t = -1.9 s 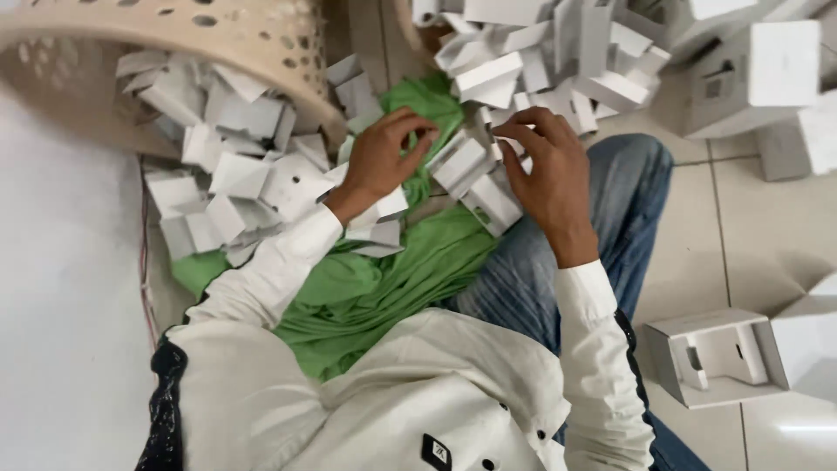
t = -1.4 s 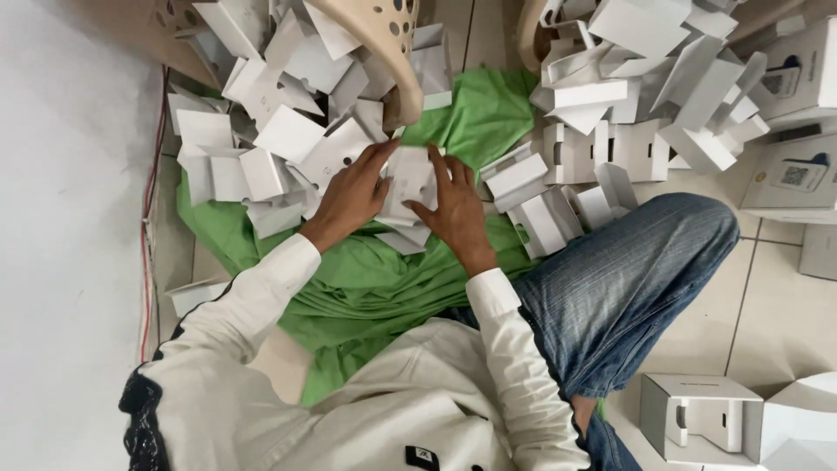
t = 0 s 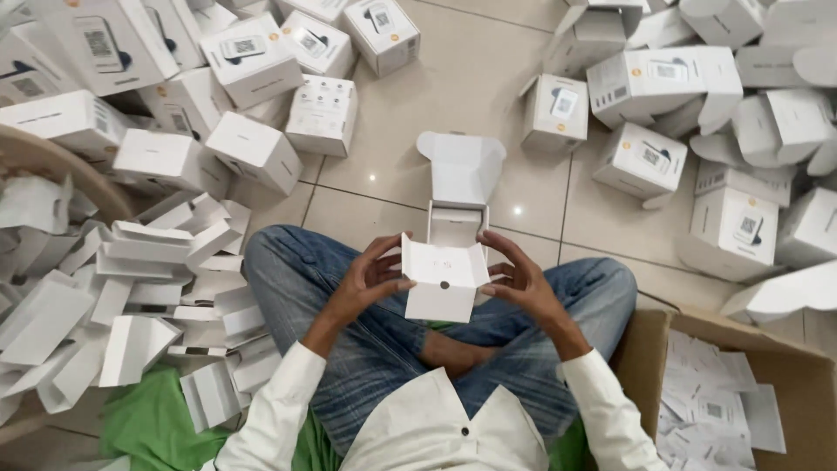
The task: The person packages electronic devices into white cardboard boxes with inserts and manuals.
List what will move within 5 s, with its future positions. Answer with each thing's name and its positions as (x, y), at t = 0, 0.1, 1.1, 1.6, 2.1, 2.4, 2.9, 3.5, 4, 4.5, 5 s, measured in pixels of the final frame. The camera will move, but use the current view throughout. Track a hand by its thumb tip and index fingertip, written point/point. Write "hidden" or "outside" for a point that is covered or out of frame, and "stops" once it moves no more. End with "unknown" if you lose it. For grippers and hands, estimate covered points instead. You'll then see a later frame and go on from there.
white product box with QR print: (458, 222) (458, 222) (458, 222) (458, 222) (471, 210) (476, 210) (472, 216) (468, 222) (459, 226) (456, 236) (456, 236)
white cardboard insert with round hole: (443, 277) (463, 256) (460, 235) (467, 222) (478, 219) (478, 219) (478, 219) hidden hidden hidden hidden
left hand: (410, 287)/(405, 233) (427, 260)/(425, 209) (447, 234)/(451, 201) (445, 244)/(456, 187) (458, 153)/(437, 135) (454, 211)/(453, 164) (449, 221)/(451, 170) (435, 188)/(431, 195) (454, 235)/(428, 197) (442, 269)/(427, 242) (438, 265)/(429, 246)
right hand: (482, 291)/(486, 234) (501, 269)/(499, 217) (471, 232)/(477, 191) (475, 248)/(470, 189) (494, 161)/(516, 143) (499, 199)/(505, 171) (501, 216)/(501, 178) (528, 200)/(509, 200) (479, 236)/(499, 201) (478, 267)/(489, 235) (478, 268)/(488, 240)

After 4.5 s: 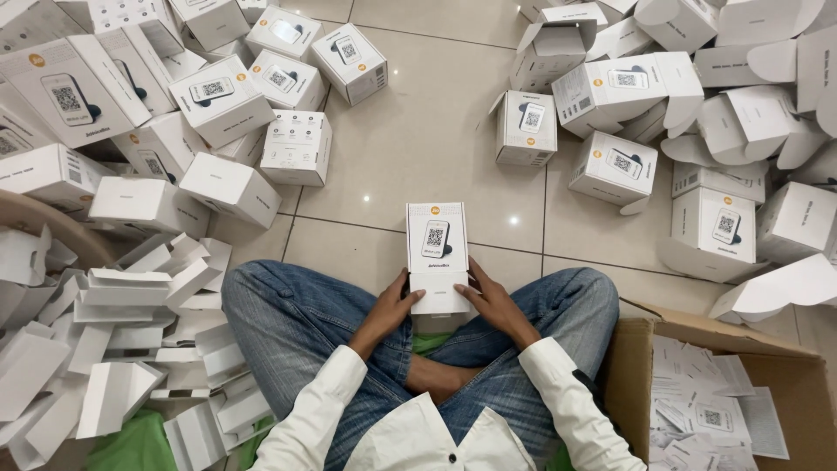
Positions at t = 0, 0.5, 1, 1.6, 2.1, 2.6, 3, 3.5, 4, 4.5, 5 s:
white product box with QR print: (437, 256) (437, 257) (443, 239) (440, 226) (438, 259) (205, 97) (212, 98) stops
white product box with QR print: (711, 234) (711, 234) (711, 234) (711, 234) (711, 234) (711, 234) (711, 234) (711, 234) (711, 234) (697, 235) (705, 209)
left hand: (423, 291)/(408, 265) (419, 287)/(410, 269) (415, 239)/(408, 240) (415, 226)/(398, 203) (404, 274)/(390, 257) (146, 182)/(132, 162) (131, 222)/(91, 201) (246, 207)/(224, 182) (539, 177)/(542, 151) (688, 279)/(674, 230) (703, 256)/(700, 176)
right hand: (457, 286)/(467, 253) (458, 287)/(467, 259) (471, 239)/(476, 218) (460, 231)/(473, 215) (460, 264)/(457, 265) (212, 134)/(216, 110) (186, 245)/(173, 229) (395, 217)/(391, 206) (711, 233)/(713, 217) (731, 253)/(759, 249) (739, 221)/(747, 214)

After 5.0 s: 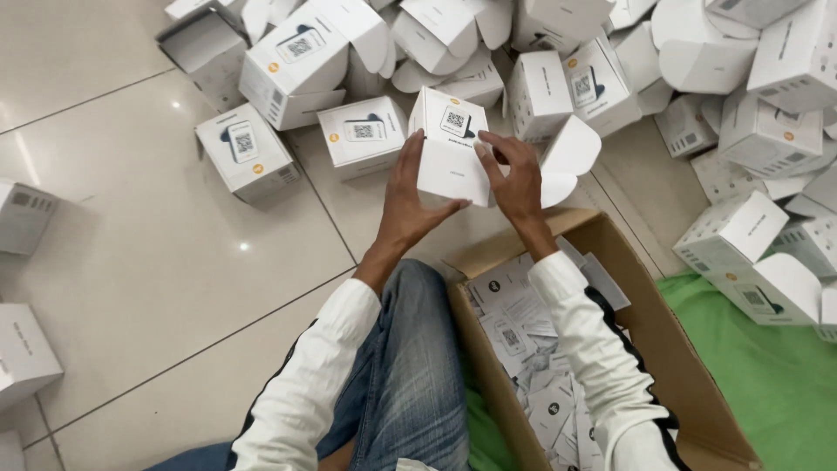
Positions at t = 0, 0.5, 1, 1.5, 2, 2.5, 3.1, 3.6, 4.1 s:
white product box with QR print: (451, 144) (250, 319) (250, 349) (245, 347) stops
left hand: (465, 203)/(416, 131) (251, 370)/(214, 337) (239, 423)/(241, 404) (174, 372)/(116, 356) (242, 386)/(195, 363) (516, 309)/(528, 278) (571, 307)/(563, 303) (569, 266)/(564, 273) (569, 266)/(565, 273)
right hand: (475, 149)/(480, 132) (276, 326)/(266, 294) (304, 333)/(288, 312) (293, 348)/(283, 324) (334, 351)/(320, 326) (601, 315)/(605, 297) (599, 319)/(597, 301) (594, 307)/(609, 280) (572, 324)/(579, 310)

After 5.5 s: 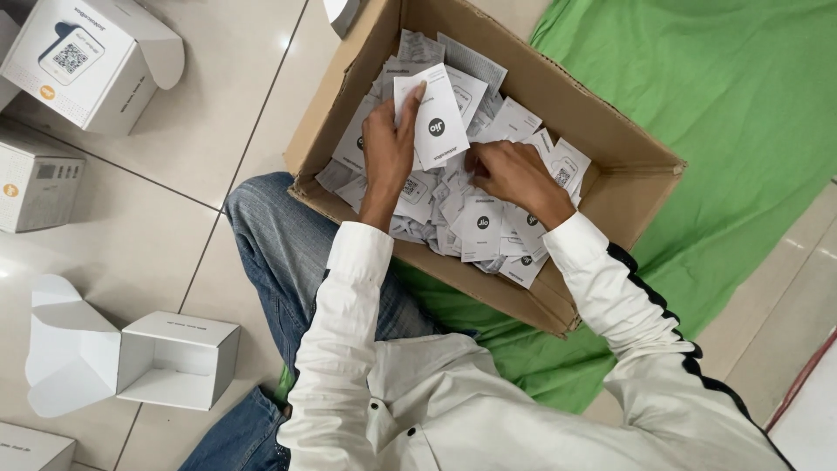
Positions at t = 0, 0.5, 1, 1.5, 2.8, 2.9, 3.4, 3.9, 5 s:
white product box with QR print: (174, 360) (174, 360) (174, 360) (174, 360) (174, 360) (174, 360) (174, 351) (143, 408) (162, 367)
small stack of paper manuals: (432, 116) (446, 122) (431, 107) (442, 124) (159, 361) (159, 363) (187, 332) (180, 353) (180, 353)
left hand: (419, 88)/(422, 118) (439, 98)/(442, 103) (435, 94)/(436, 85) (448, 114)/(447, 101) (168, 392)/(162, 374) (165, 383)/(162, 368) (171, 347)/(177, 342) (133, 447)/(96, 459) outside
right hand: (474, 183)/(476, 165) (479, 118)/(485, 106) (449, 155)/(473, 72) (443, 187)/(464, 66) (173, 365)/(144, 339) (169, 367)/(138, 346) (182, 351)/(158, 333) (117, 456)/(75, 454) outside

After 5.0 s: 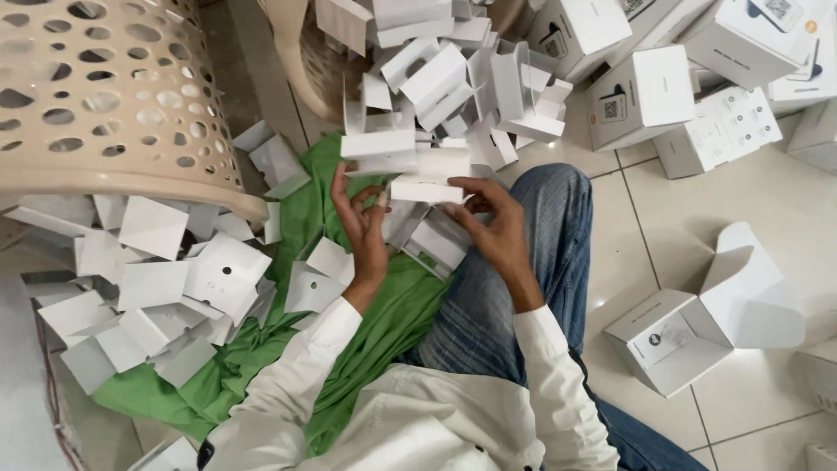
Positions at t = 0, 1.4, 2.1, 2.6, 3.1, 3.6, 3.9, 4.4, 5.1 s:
white cardboard insert with round hole: hidden hidden hidden (342, 247) (342, 247) (369, 252) (492, 263) (726, 396) (731, 381)
folded white cardboard divider: (426, 181) (683, 342) (673, 342) (697, 332) (697, 332) (697, 332) (697, 332) (697, 332) hidden
left hand: (385, 200)/(345, 167) (720, 357)/(739, 344) (695, 331)/(699, 333) (573, 269)/(591, 245) (288, 219)/(291, 195) (331, 255)/(327, 213) (451, 280)/(470, 212) (722, 398)/(767, 356) (710, 379)/(766, 339)
right hand: (448, 207)/(452, 183) (735, 383)/(749, 368) (725, 373)/(723, 366) (659, 265)/(670, 244) (312, 247)/(314, 201) (358, 290)/(360, 235) (523, 310)/(565, 244) (760, 465)/(813, 422) (749, 425)/(806, 397)

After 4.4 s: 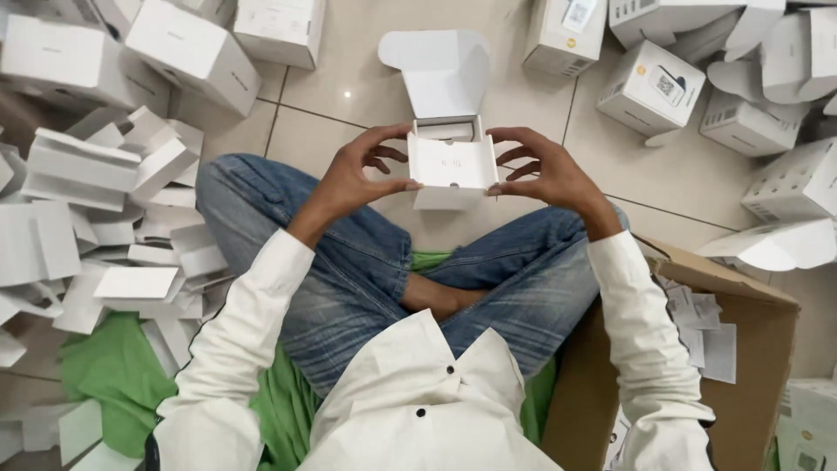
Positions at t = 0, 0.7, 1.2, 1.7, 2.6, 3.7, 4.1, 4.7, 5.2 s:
white product box with QR print: (447, 147) (447, 147) (447, 147) (447, 147) (470, 157) (460, 151) (459, 150) (456, 168) (453, 172)
white cardboard insert with round hole: (452, 167) (463, 145) (460, 161) (461, 167) hidden hidden hidden hidden hidden
left hand: (414, 191)/(408, 128) (441, 165)/(433, 100) (438, 188)/(452, 113) (459, 128)/(410, 63) (459, 169)/(451, 95) (452, 135)/(432, 109) (446, 159)/(417, 115) (432, 194)/(424, 186) (433, 213)/(426, 193)
right hand: (492, 194)/(487, 130) (490, 164)/(494, 106) (472, 189)/(477, 113) (480, 139)/(530, 79) (487, 166)/(504, 116) (495, 135)/(504, 105) (482, 166)/(505, 128) (488, 197)/(493, 180) (486, 197)/(492, 185)

